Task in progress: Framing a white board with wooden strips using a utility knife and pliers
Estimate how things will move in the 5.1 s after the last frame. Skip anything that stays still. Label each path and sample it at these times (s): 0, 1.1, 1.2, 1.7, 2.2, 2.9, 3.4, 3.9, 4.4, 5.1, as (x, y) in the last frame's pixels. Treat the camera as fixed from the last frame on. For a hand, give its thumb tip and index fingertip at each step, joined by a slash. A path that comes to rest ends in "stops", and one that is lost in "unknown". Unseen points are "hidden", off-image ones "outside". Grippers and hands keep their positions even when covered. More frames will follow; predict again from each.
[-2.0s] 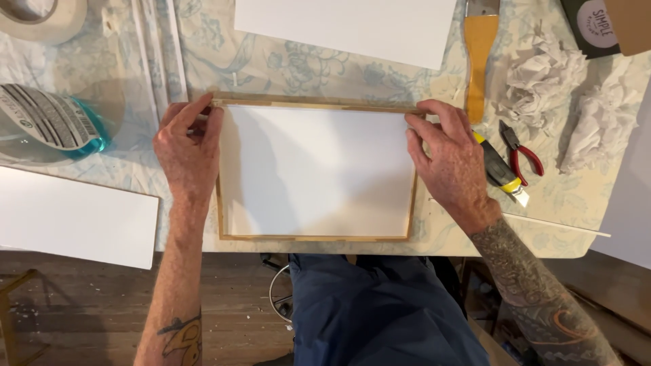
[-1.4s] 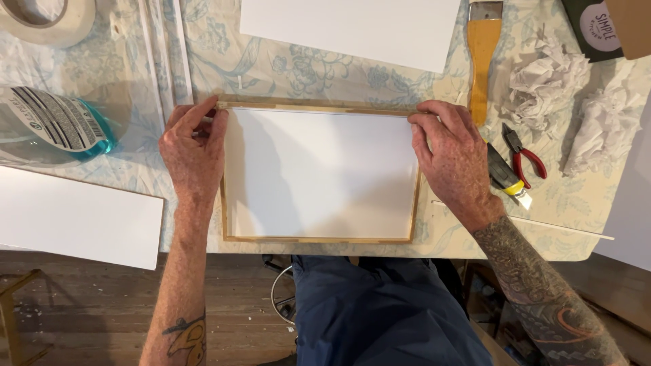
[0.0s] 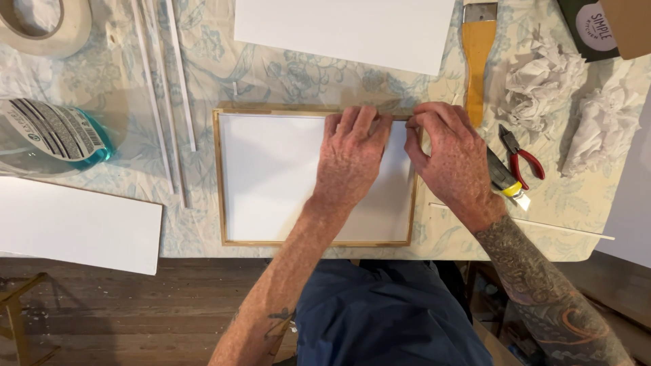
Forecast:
left hand: (381, 127)/(387, 120) (393, 137)/(397, 126) (394, 134)/(396, 128) (375, 132)/(379, 127) (386, 134)/(392, 121) (393, 132)/(397, 122) (396, 130)/(395, 136) (379, 130)/(373, 125) (347, 131)/(357, 131) (357, 122)/(358, 130)

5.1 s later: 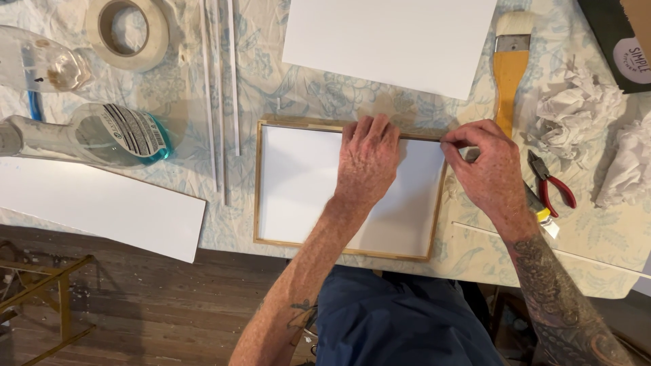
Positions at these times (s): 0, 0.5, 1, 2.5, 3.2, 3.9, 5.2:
left hand: (388, 138)/(388, 145) (386, 143)/(394, 133) (265, 134)/(256, 116) (263, 126)/(259, 116) (262, 127)/(258, 117) (277, 256)/(271, 244) (268, 249)/(266, 242)
right hand: (447, 144)/(448, 138) (448, 144)/(449, 138) (444, 143)/(445, 138) (445, 144)/(451, 131) (445, 143)/(446, 135) (426, 270)/(423, 255) (427, 267)/(422, 260)

